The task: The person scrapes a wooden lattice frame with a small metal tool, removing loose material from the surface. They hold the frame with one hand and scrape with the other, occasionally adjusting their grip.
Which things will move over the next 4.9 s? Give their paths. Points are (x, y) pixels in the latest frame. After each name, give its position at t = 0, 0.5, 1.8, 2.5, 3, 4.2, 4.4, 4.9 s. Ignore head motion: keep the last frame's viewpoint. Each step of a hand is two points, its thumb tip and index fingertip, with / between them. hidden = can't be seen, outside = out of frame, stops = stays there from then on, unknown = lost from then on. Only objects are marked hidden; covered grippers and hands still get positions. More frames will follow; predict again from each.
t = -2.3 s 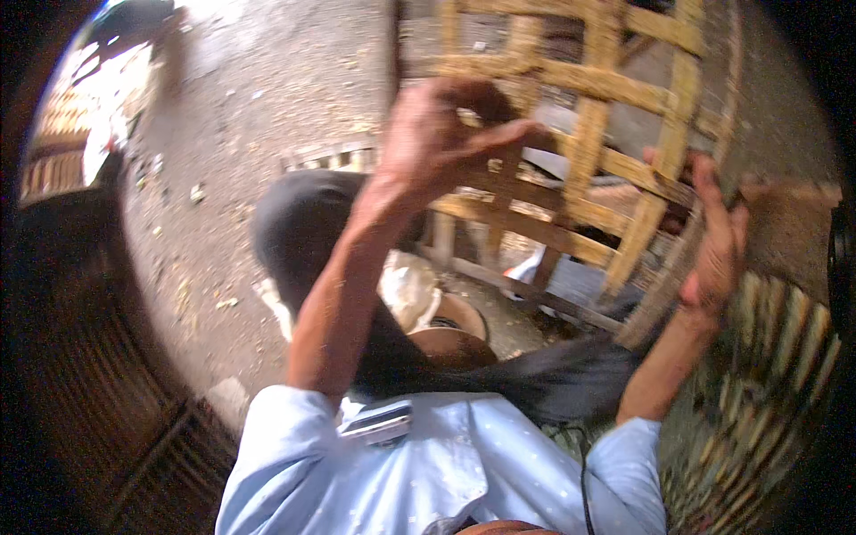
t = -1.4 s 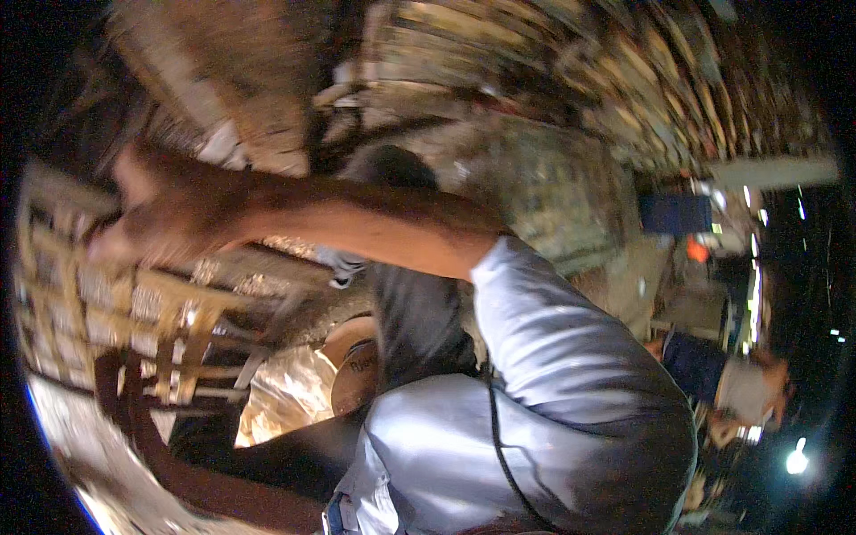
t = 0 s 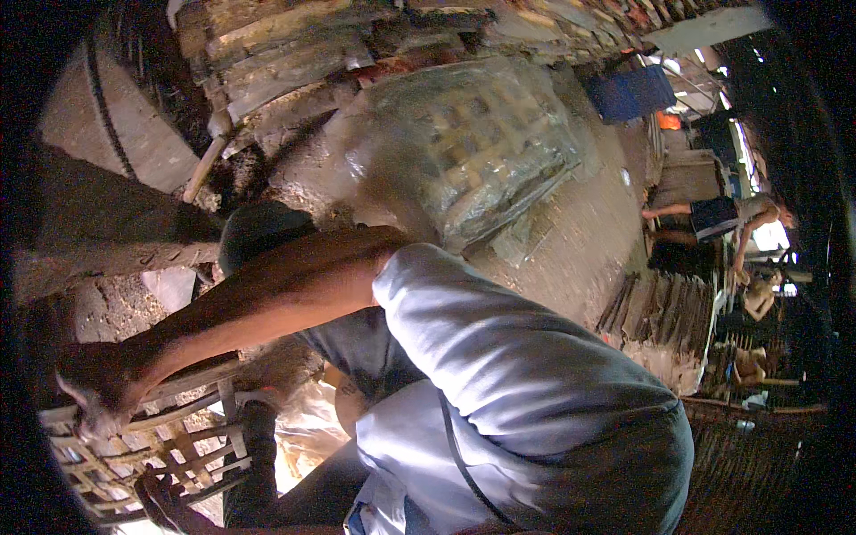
woven wooden lattice frame: (127, 455) (114, 461) (101, 470) (97, 474) (99, 469) (97, 457) (95, 461) (87, 441)
left hand: (148, 471)/(142, 464) (155, 472)/(151, 466) (146, 463)/(159, 465) (147, 459)/(162, 462) (144, 470)/(145, 464) (170, 438)/(174, 429) (167, 441)/(172, 432) (167, 441)/(166, 434)
right hand: (96, 428)/(100, 398) (102, 428)/(104, 396) (82, 412)/(89, 404) (85, 419)/(95, 412) (80, 411)/(90, 408) (84, 410)/(95, 400) (83, 414)/(95, 405) (103, 429)/(107, 404)

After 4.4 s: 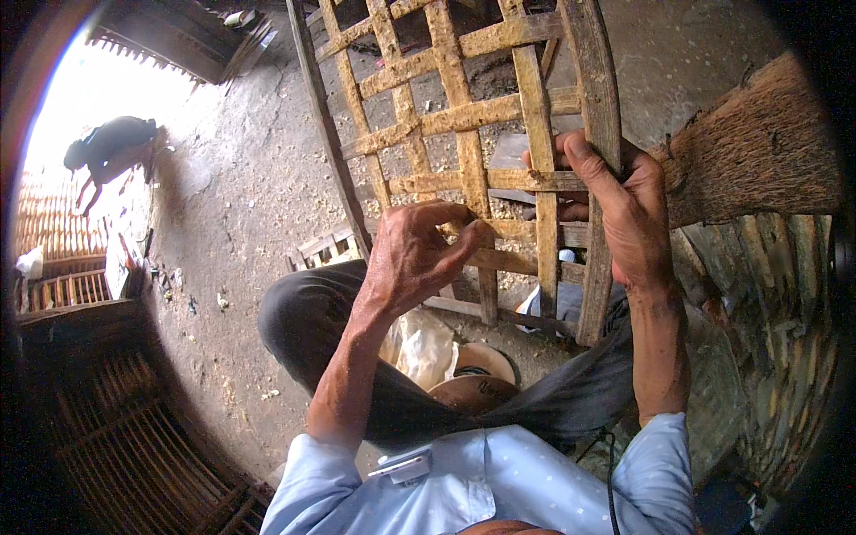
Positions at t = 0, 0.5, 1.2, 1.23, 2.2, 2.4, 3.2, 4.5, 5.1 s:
woven wooden lattice frame: (455, 107) (460, 94) (424, 120) (421, 118) (451, 110) (460, 107) (476, 84) (321, 72) (426, 58)
left hand: (476, 229)/(472, 229) (444, 212)/(432, 203) (449, 205)/(442, 203) (434, 203)/(428, 202) (480, 225)/(464, 224) (459, 207)/(457, 212) (417, 201)/(407, 188) (297, 171)/(339, 189) (366, 162)/(396, 176)
right hand: (575, 139)/(555, 148) (498, 138)/(499, 140) (467, 110)/(487, 109) (454, 111)/(474, 109) (559, 130)/(535, 135) (568, 128)/(546, 136) (608, 116)/(584, 123) (687, 146)/(616, 97) (640, 129)/(627, 109)

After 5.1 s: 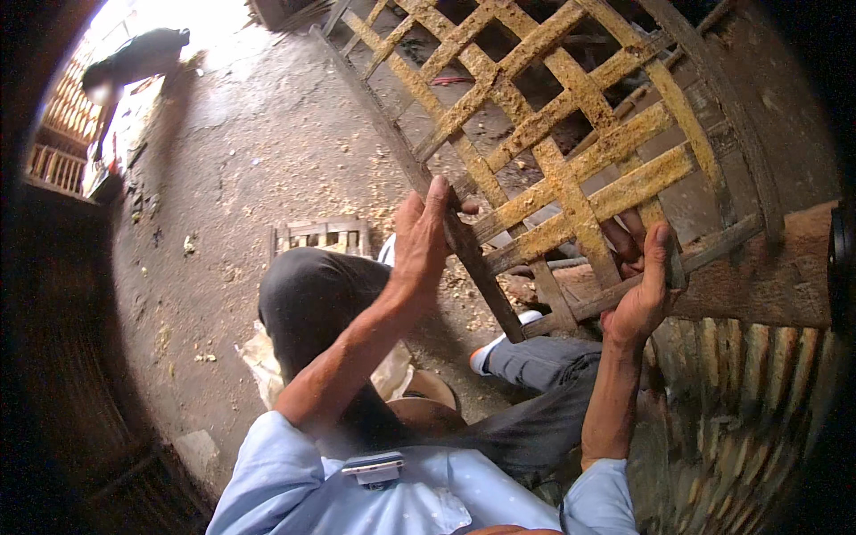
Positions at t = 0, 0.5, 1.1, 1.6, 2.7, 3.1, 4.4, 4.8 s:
woven wooden lattice frame: (528, 114) (524, 145) (517, 140) (475, 128) (511, 131) (500, 132) (503, 130) (498, 135)
left hand: (437, 175)/(451, 198) (506, 240)/(510, 220) (509, 245)/(501, 236) (507, 249)/(498, 248) (489, 217)/(484, 208) (483, 213)/(481, 211) (487, 207)/(491, 213) (482, 205)/(485, 215)
right hand: (663, 235)/(653, 215) (648, 236)/(632, 231) (630, 234)/(612, 226) (633, 245)/(630, 229) (640, 238)/(620, 228) (637, 240)/(618, 228) (633, 236)/(613, 231) (625, 240)/(609, 229)

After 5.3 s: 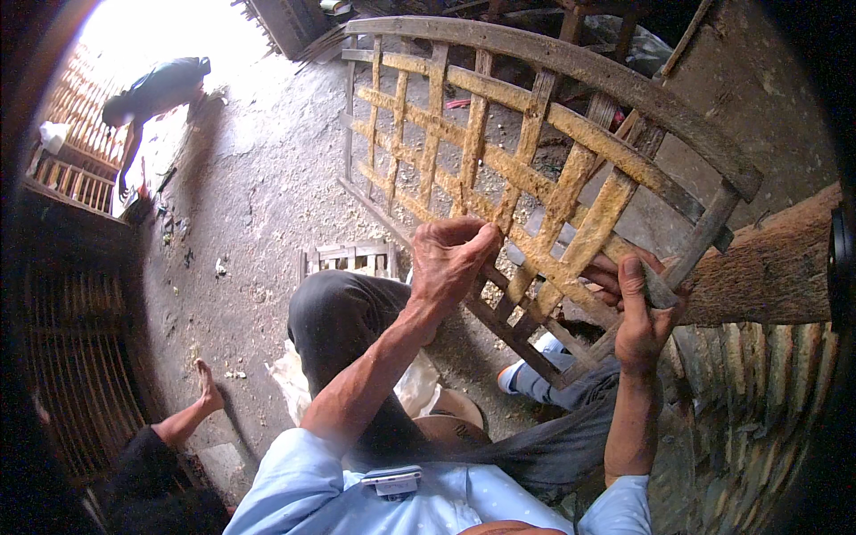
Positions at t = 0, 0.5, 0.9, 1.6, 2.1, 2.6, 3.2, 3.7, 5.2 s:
woven wooden lattice frame: (502, 160) (504, 158) (503, 156) (505, 167) (504, 166) (505, 166) (507, 170) (494, 173) (491, 184)
left hand: (492, 229)/(496, 247) (474, 217)/(470, 227) (476, 208)/(478, 219) (460, 198)/(473, 229) (454, 201)/(471, 223) (456, 203)/(473, 224) (463, 210)/(474, 228) (448, 208)/(456, 226) (448, 211)/(454, 229)
right hand: (632, 254)/(615, 252) (636, 257)/(618, 250) (647, 263)/(632, 257) (644, 274)/(644, 255) (648, 273)/(635, 263) (655, 271)/(640, 266) (651, 274)/(638, 266) (645, 277)/(635, 264) (633, 274)/(621, 266)

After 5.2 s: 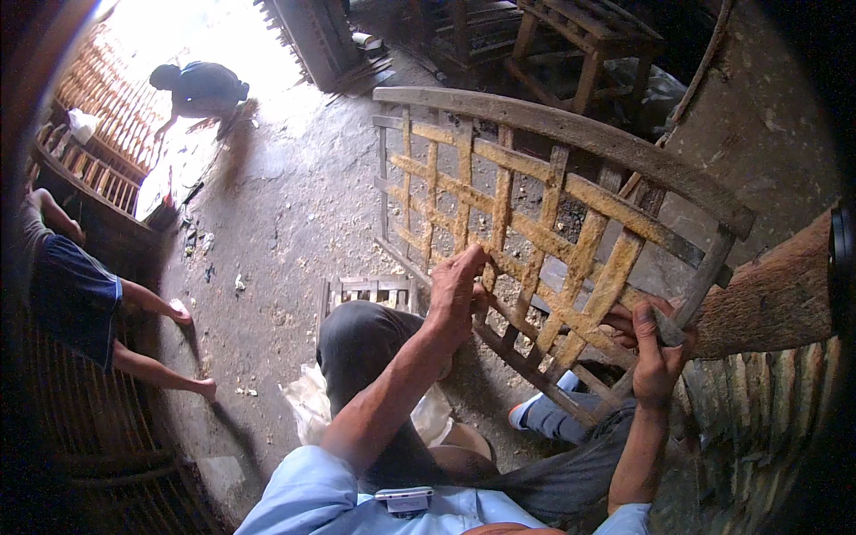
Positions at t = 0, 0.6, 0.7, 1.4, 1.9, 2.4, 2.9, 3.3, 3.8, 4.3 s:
woven wooden lattice frame: (522, 225) (527, 223) (530, 221) (515, 232) (532, 219) (534, 210) (514, 223) (527, 216) (514, 230) (521, 225)
left hand: (479, 248)/(484, 265) (481, 244)/(493, 257) (489, 246)/(498, 257) (474, 249)/(479, 259) (485, 241)/(493, 249) (490, 247)/(491, 249) (481, 247)/(483, 260) (481, 242)/(485, 253) (473, 246)/(477, 262) (478, 240)/(485, 257)
right hand: (645, 304)/(634, 298) (644, 306)/(634, 298) (647, 302)/(636, 293) (631, 317)/(631, 305) (648, 302)/(648, 289) (656, 300)/(652, 288) (644, 308)/(645, 296) (651, 302)/(641, 296) (635, 307)/(628, 299) (642, 307)/(642, 293)

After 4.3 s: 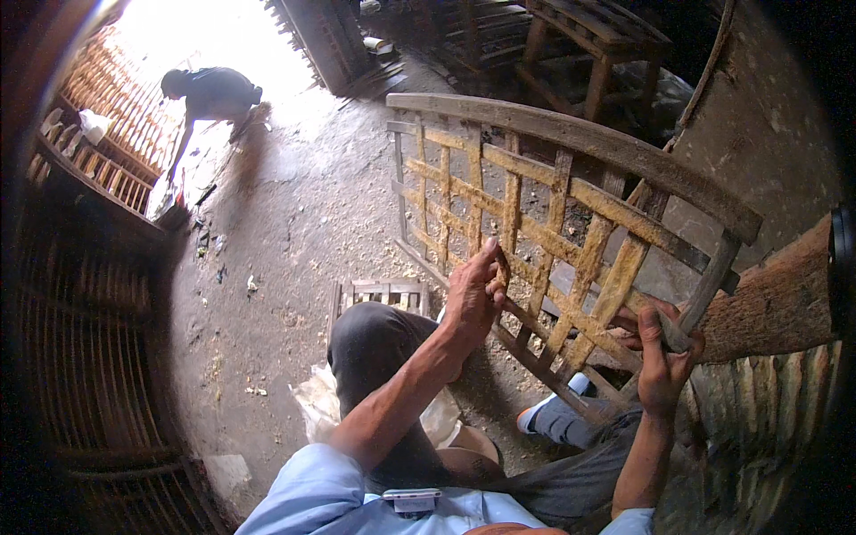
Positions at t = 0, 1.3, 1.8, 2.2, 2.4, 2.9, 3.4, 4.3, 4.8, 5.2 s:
woven wooden lattice frame: (531, 230) (538, 230) (550, 220) (538, 225) (526, 232) (538, 228) (524, 230) (533, 228) (534, 224) (551, 222)
left hand: (489, 244)/(496, 262) (486, 246)/(502, 263) (511, 257)/(515, 263) (494, 255)/(500, 269) (490, 259)/(495, 275) (521, 265)/(517, 273) (512, 273)/(505, 274) (522, 269)/(513, 276) (515, 267)/(506, 274) (510, 257)/(518, 266)
right hand: (650, 312)/(649, 298) (654, 304)/(647, 297) (667, 300)/(657, 292) (656, 302)/(645, 298) (653, 307)/(645, 300) (653, 307)/(647, 297) (646, 310)/(643, 299) (654, 301)/(655, 294) (655, 307)/(667, 296) (667, 301)/(681, 293)

